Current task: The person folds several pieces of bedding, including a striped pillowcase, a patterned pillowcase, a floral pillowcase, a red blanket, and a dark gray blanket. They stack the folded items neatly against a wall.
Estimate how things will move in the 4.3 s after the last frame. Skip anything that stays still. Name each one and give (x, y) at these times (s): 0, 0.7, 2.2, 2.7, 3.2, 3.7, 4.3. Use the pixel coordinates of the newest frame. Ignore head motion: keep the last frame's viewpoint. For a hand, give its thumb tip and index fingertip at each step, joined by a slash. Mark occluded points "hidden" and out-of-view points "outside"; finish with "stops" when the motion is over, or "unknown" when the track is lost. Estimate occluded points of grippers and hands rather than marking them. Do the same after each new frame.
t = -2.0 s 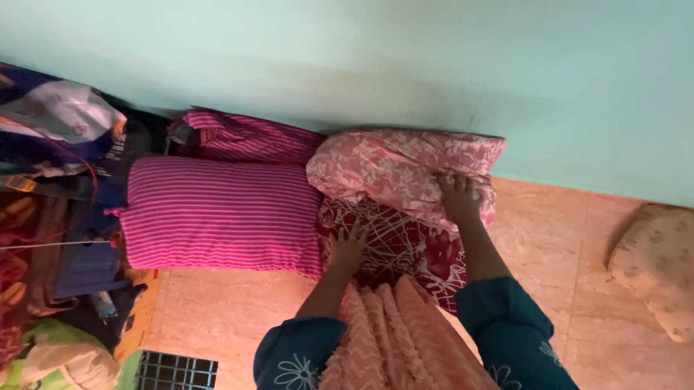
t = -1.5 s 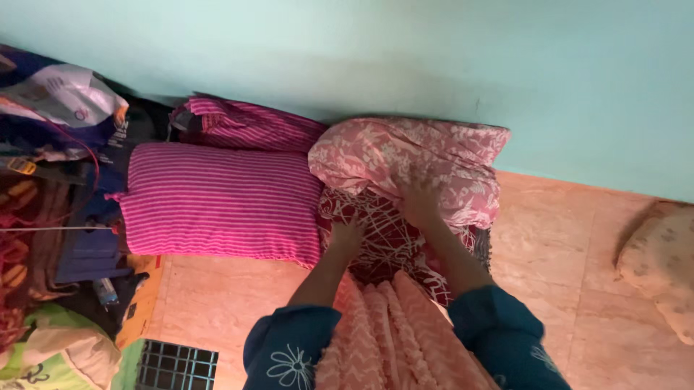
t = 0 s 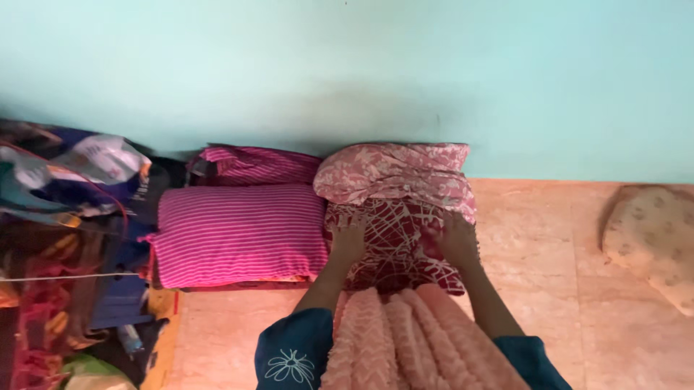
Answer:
left hand: (361, 241)/(364, 213) (405, 276)/(434, 253) outside outside outside outside (672, 269)/(667, 252)
right hand: (431, 232)/(443, 217) (503, 330)/(542, 322) outside outside outside outside outside

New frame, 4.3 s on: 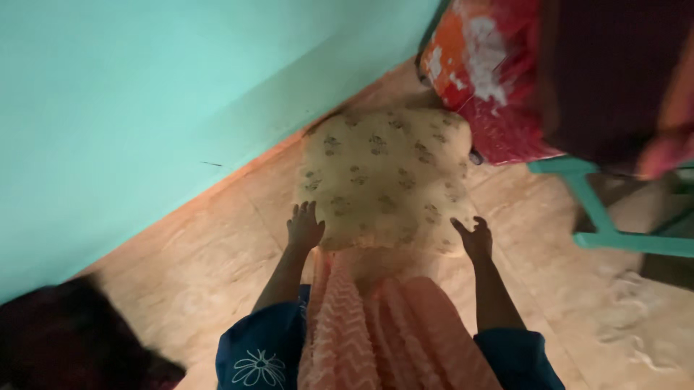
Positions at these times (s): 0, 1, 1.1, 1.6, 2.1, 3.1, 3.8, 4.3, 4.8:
beige patterned pillow: (385, 181) (378, 257) (380, 279) (369, 381) outside outside outside outside outside
left hand: (324, 221)/(312, 200) (312, 276)/(294, 265) (307, 308)/(282, 290) outside unknown
right hand: (450, 220)/(480, 214) (452, 273)/(462, 265) (467, 300)/(477, 287) outside outside unknown

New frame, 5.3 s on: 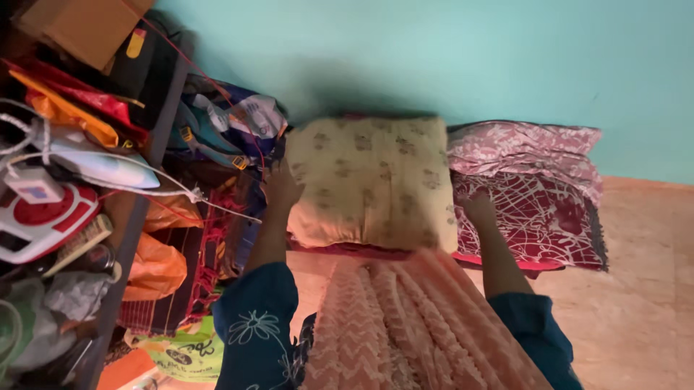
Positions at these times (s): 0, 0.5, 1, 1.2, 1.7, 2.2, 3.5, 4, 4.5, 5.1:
beige patterned pillow: (371, 182) (396, 174) stops
left hand: (307, 183)/(285, 159) (354, 181)/(354, 152) (465, 207)/(483, 180) (523, 242)/(560, 214) (635, 357)/outside outside outside outside outside outside
right hand: (456, 203)/(461, 199) (472, 205)/(482, 204) (559, 272)/(596, 260) (613, 319)/(658, 316) outside outside outside outside outside outside

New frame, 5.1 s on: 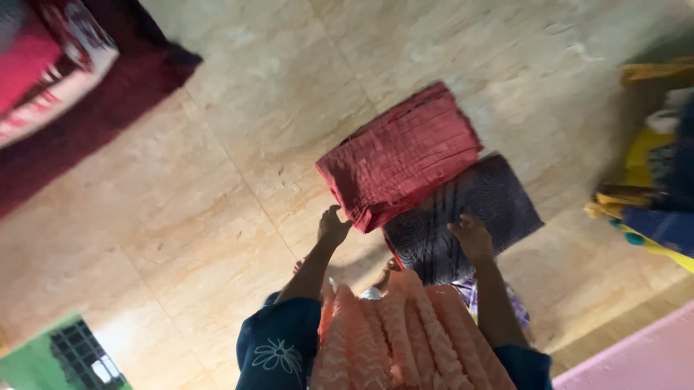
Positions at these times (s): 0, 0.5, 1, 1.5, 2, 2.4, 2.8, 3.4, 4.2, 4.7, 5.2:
folded red blanket: (399, 157) (416, 166) (412, 167) (359, 177) (376, 176) (375, 185) (367, 189) (383, 191) (319, 188) (244, 154) (170, 128)
left hand: (352, 220)/(339, 203) (355, 211)/(325, 213) (352, 212)/(339, 216) (295, 193)/(278, 194) (316, 194)/(307, 192) (322, 197)/(306, 194) (328, 193)/(314, 190) (315, 214)/(297, 208) (186, 243)/(164, 236) (82, 231)/(62, 239) outside
right hand: (446, 226)/(460, 216) (434, 210)/(452, 187) (447, 206)/(467, 182) (453, 204)/(471, 193) (442, 168)/(471, 157) (424, 188)/(430, 178) (386, 193)/(402, 180) (402, 223)/(429, 205) (314, 239)/(347, 216) (192, 184)/(229, 152) (72, 134)/(117, 108)

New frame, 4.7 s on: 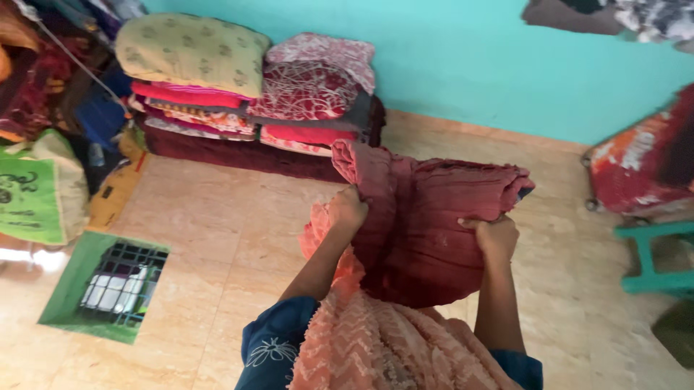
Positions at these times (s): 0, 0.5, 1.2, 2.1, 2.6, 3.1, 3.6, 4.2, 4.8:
folded red blanket: (425, 222) (394, 183) (353, 137) (349, 108) (361, 103) (361, 103) (361, 103) (361, 103) hidden
left hand: (371, 201)/(356, 197) (327, 151)/(314, 146) (288, 89)/(276, 86) (284, 63)/(285, 48) (308, 47)/(319, 27) (372, 89)/(396, 69) (409, 184)/(444, 176) (428, 294)/(469, 306) (510, 365)/(558, 388)
right hand: (462, 220)/(482, 219) (416, 166)/(437, 168) (362, 88)/(382, 91) (379, 95)/(393, 88) (384, 89)/(406, 73) (412, 149)/(448, 150) (416, 258)/(450, 285) (415, 379)/outside outside

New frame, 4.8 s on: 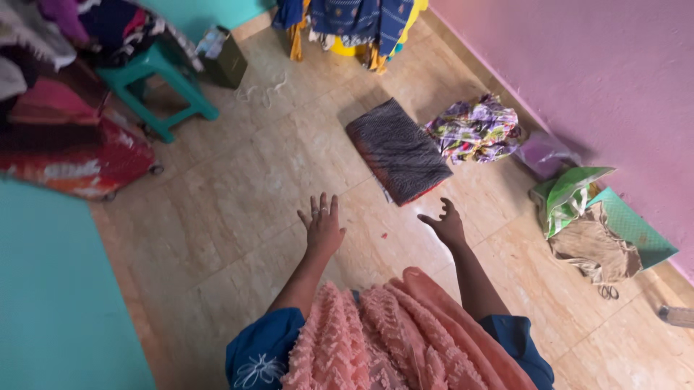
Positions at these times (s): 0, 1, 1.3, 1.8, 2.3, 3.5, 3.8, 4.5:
folded dark gray blanket: (398, 152) (398, 152) (398, 152) (402, 148) (407, 149) (381, 140) (387, 138) (369, 141)
purple floral cloth: (475, 130) (475, 130) (475, 130) (475, 130) (475, 130) (463, 127) (464, 124) (452, 110)
left hand: (343, 234)/(333, 199) (345, 155)/(343, 131) (350, 136)/(349, 116) (357, 129)/(350, 115) (344, 145)/(343, 144) (334, 147)/(317, 148) (339, 134)/(318, 135) (345, 128)/(338, 129)
right hand: (418, 221)/(443, 201) (402, 156)/(423, 154) (398, 153)/(419, 153) (412, 168)/(436, 179) (418, 159)/(444, 168) (410, 135)/(427, 127) (412, 134)/(436, 126) (385, 127)/(398, 121)

